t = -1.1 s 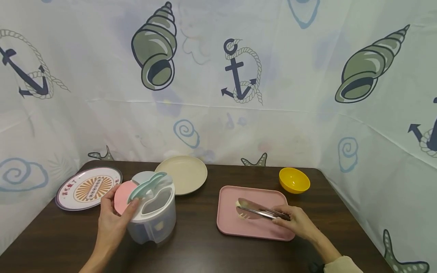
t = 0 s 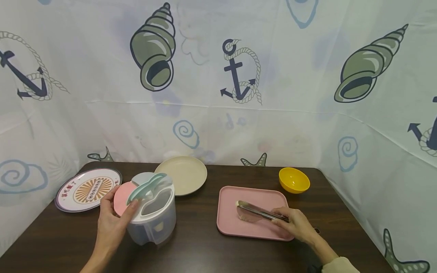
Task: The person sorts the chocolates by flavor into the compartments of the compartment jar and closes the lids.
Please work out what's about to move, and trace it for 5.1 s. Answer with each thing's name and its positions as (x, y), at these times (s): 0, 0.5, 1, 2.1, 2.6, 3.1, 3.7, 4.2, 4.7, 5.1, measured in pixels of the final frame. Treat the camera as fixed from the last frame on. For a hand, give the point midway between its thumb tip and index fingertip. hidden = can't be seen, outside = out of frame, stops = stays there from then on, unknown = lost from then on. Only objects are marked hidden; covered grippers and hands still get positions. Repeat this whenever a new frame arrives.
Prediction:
metal tongs: (264, 212) (261, 200) (222, 184) (183, 196) (185, 196) (186, 196) (182, 197) stops
round white chocolate: (241, 206) (240, 192) (200, 175) (154, 194) (157, 203) (157, 204) stops
right hand: (265, 218) (263, 204) (226, 194) (187, 203) (188, 203) (189, 203) (187, 202) (185, 202) stops

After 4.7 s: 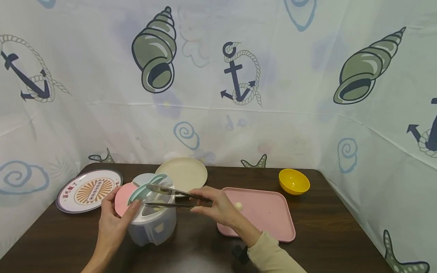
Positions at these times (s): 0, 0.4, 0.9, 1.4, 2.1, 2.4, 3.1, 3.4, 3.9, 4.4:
metal tongs: (180, 198) (180, 198) (180, 197) (178, 194) (177, 192) (178, 190) (186, 190) (215, 187) (255, 196) (259, 204)
round white chocolate: (157, 208) (157, 208) (157, 208) (159, 206) (159, 207) (159, 207) (169, 225) stops
right hand: (185, 203) (184, 201) (187, 197) (183, 194) (180, 191) (181, 189) (191, 189) (216, 188) (254, 198) (257, 206)

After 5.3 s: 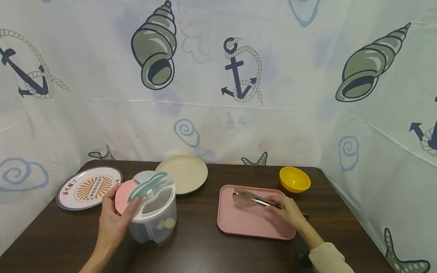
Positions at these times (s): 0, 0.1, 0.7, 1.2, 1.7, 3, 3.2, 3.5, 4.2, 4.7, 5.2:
metal tongs: (262, 200) (261, 200) (223, 188) (187, 192) (175, 196) (184, 197) (203, 189) (261, 175) (332, 202) (327, 208) (328, 212)
round white chocolate: (238, 195) (237, 192) (201, 180) (163, 187) (150, 192) (158, 235) stops
right hand: (259, 203) (257, 201) (225, 194) (194, 197) (182, 199) (189, 202) (206, 196) (257, 183) (325, 205) (324, 211) unknown

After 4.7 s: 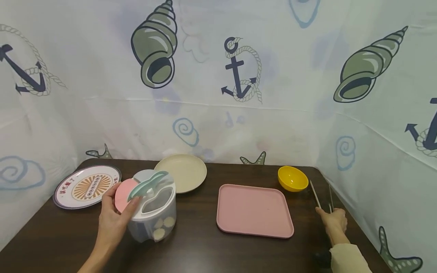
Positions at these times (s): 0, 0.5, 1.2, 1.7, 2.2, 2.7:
metal tongs: (325, 206) (326, 211) (327, 218) stops
left hand: (124, 191) (124, 191) (123, 192) (123, 191) (116, 187) (120, 188)

